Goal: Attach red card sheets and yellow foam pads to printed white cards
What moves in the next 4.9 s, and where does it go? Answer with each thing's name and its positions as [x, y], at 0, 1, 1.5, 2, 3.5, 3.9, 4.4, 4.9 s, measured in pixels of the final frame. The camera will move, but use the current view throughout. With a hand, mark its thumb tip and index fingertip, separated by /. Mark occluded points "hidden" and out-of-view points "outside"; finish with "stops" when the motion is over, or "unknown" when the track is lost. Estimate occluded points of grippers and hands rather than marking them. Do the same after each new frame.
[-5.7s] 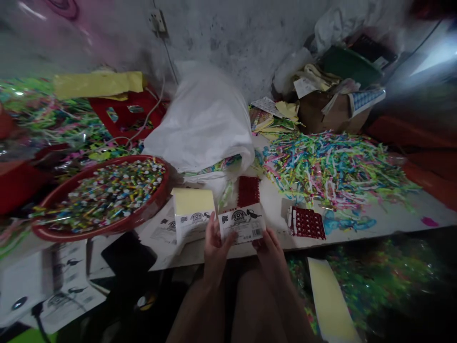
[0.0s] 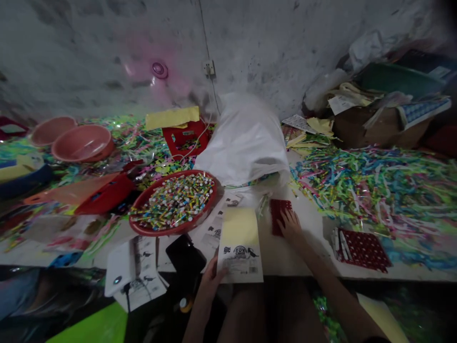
yellow backing sheet: [239, 230] [283, 309] [283, 304] [300, 305] [299, 305] [244, 279] [241, 214] [237, 206]
printed white label: [240, 261] outside outside outside outside outside hidden hidden
red card sheet: [283, 225] [289, 241] stops
left hand: [228, 266]/[222, 254] [249, 320]/[251, 329] [246, 326]/[246, 320] [269, 316]/[265, 309] [270, 319]/[268, 342] [241, 249]/[238, 253] [226, 211]/[227, 215] outside/[301, 342]
right hand: [280, 219]/[281, 210] [258, 342]/outside [254, 329]/[253, 318] outside/[267, 337] outside outside outside outside/[311, 332]

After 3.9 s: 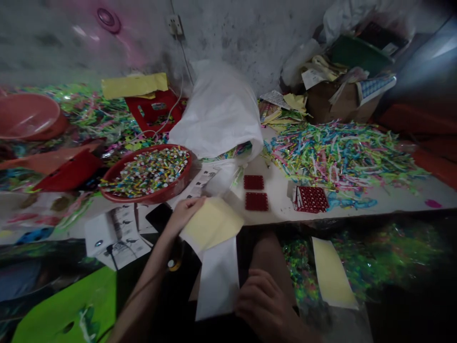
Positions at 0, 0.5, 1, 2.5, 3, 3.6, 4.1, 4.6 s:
yellow backing sheet: [212, 224] [215, 182] [208, 177] stops
printed white label: [218, 278] hidden hidden [254, 201] [256, 201] [256, 200] [254, 202] [251, 207]
left hand: [208, 200]/[208, 207] [200, 179]/[202, 183] [261, 261]/[255, 260] [243, 201]/[242, 193] [246, 201]/[245, 193] [250, 202]/[244, 192] [246, 199]/[242, 200] [241, 204]/[237, 207]
right hand: [238, 311]/[235, 309] [262, 287]/[259, 283] [265, 254]/[259, 247] [268, 201]/[265, 198] [269, 202]/[265, 199] [267, 202]/[268, 200] [266, 203]/[266, 204] [265, 207]/[264, 208]

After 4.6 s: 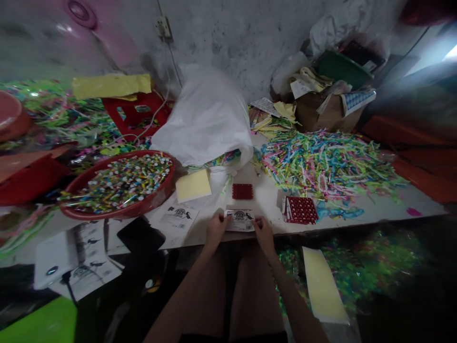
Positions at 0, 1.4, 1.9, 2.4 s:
printed white label: [240, 220] hidden [208, 244] [214, 307]
red card sheet: hidden hidden [196, 228] [202, 312]

